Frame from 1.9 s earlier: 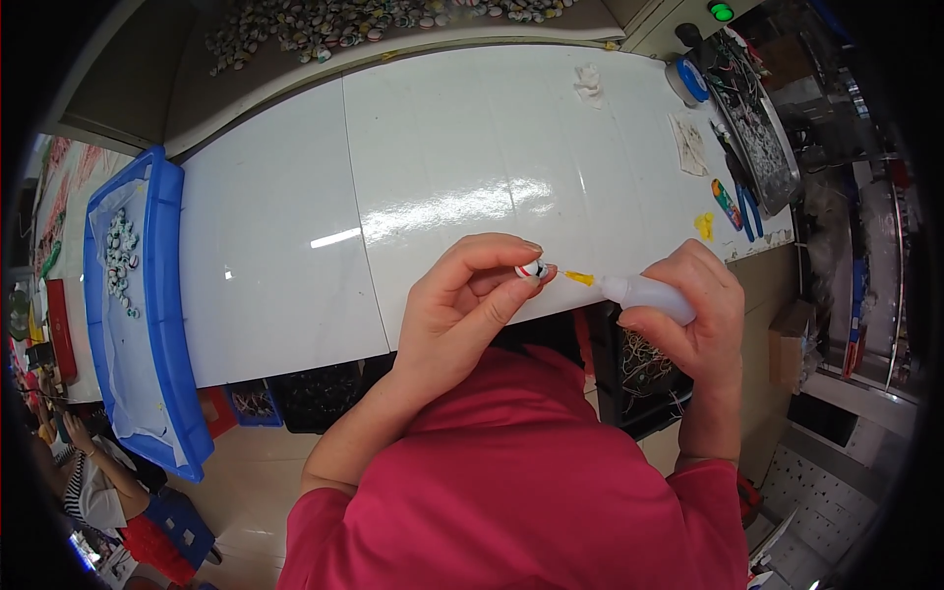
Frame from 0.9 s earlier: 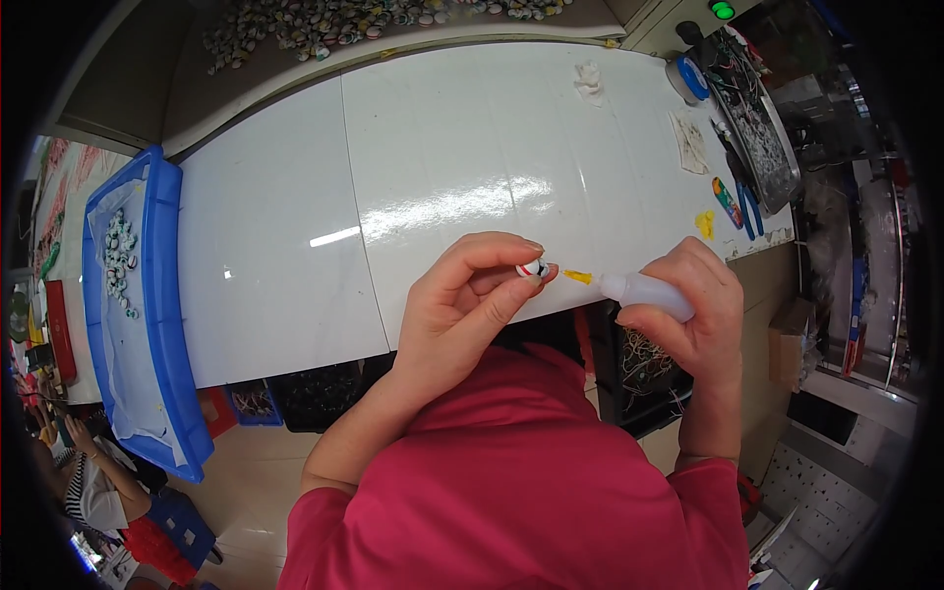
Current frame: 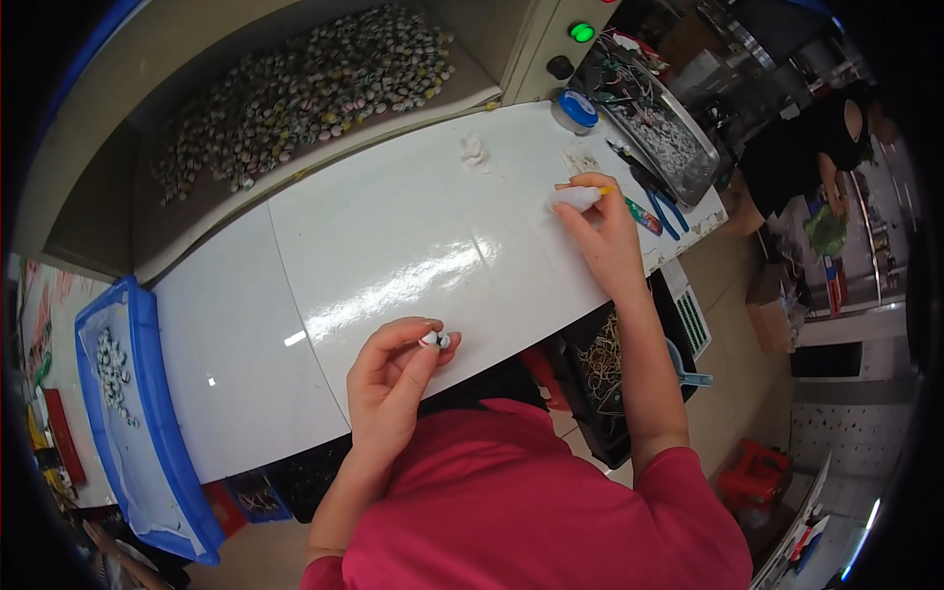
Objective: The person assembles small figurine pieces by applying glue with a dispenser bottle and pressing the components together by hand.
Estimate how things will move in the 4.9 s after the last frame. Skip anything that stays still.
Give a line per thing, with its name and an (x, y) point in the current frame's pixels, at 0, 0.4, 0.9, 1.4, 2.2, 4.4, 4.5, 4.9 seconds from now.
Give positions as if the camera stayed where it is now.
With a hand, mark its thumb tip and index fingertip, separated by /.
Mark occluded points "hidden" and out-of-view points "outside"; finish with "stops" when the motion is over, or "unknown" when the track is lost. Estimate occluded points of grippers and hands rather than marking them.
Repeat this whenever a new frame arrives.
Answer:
small white figurine with red stripe: (435, 339) (445, 327) (449, 331) stops
left hand: (427, 352)/(427, 326) (433, 338)/(432, 311) (440, 340)/(437, 312) (446, 340)/(442, 315) (447, 342)/(445, 314) (444, 349)/(445, 311) (444, 349)/(445, 311) (438, 333)/(445, 308)
right hand: (561, 209)/(575, 184) (502, 319)/(514, 278) (461, 340)/(462, 318) (470, 340)/(471, 322) (471, 342)/(473, 323) (467, 340)/(469, 323) (466, 340)/(470, 322) (459, 344)/(469, 321)

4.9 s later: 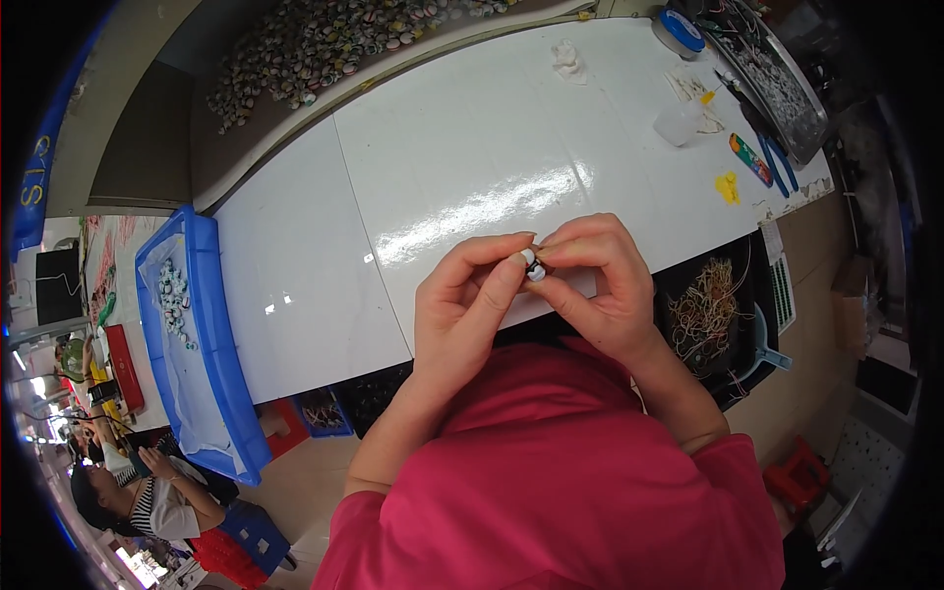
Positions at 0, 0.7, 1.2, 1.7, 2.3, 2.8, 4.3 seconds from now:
small white figurine with red stripe: (533, 265) (529, 263) (537, 267) (304, 243) (314, 104) hidden hidden
small white and teal figurine: hidden hidden hidden hidden hidden (401, 211) (528, 256)
left hand: (511, 267)/(523, 237) (509, 260)/(522, 236) (514, 260)/(531, 247) (281, 256)/(279, 232) (286, 113)/(277, 105) (401, 233)/(404, 189) (516, 261)/(515, 242)
right hand: (536, 282)/(551, 256) (532, 281)/(555, 267) (537, 287)/(563, 268) (603, 257)/(593, 249) (570, 281)/(573, 286) (563, 250)/(585, 236) (582, 305)/(596, 296)

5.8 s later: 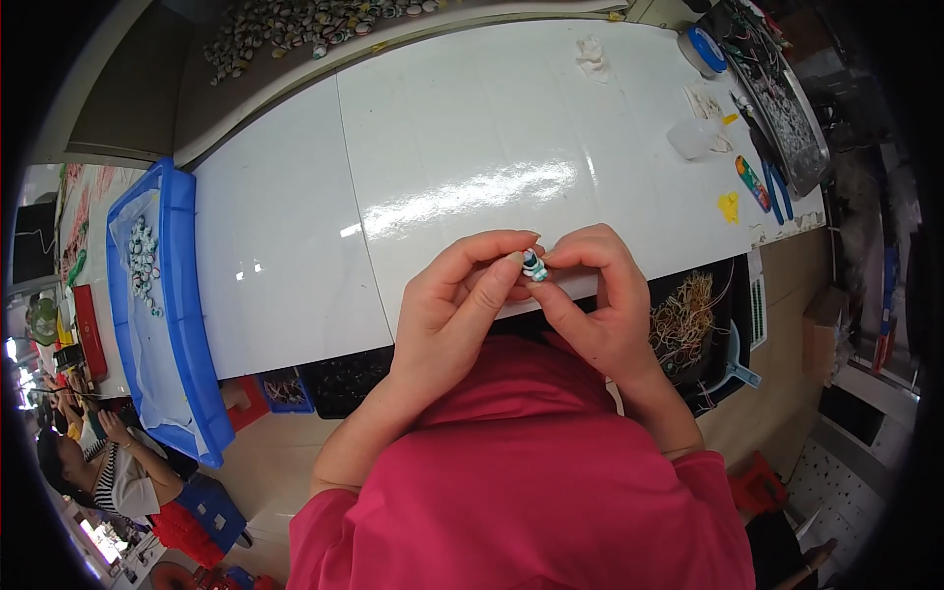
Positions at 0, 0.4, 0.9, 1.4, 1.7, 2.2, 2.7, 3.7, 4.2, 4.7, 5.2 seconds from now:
translucent glue bottle with yellow nozzle: (695, 136) (695, 136) (695, 136) (695, 136) (695, 136) (713, 251) (657, 283) (643, 281) (642, 283) (640, 281) (725, 211)
small white and teal figurine: (534, 265) (534, 265) (534, 270) (532, 247) (521, 247) (481, 251) (479, 261) (483, 265) (485, 266) (487, 267) (501, 254)
left hand: (508, 265)/(528, 237) (509, 263)/(531, 238) (518, 289)/(529, 243) (523, 263)/(528, 222) (509, 260)/(514, 219) (464, 263)/(480, 214) (462, 275)/(481, 225) (466, 277)/(485, 228) (471, 277)/(491, 231) (473, 278)/(493, 233) (488, 265)/(501, 224)
right hand: (539, 287)/(554, 261) (539, 283)/(559, 263) (537, 289)/(555, 274) (703, 241)/(759, 214) (735, 161)/(770, 131) (664, 275)/(688, 223) (599, 331)/(635, 265) (582, 324)/(620, 266) (583, 328)/(624, 270) (585, 325)/(625, 270) (685, 221)/(705, 192)

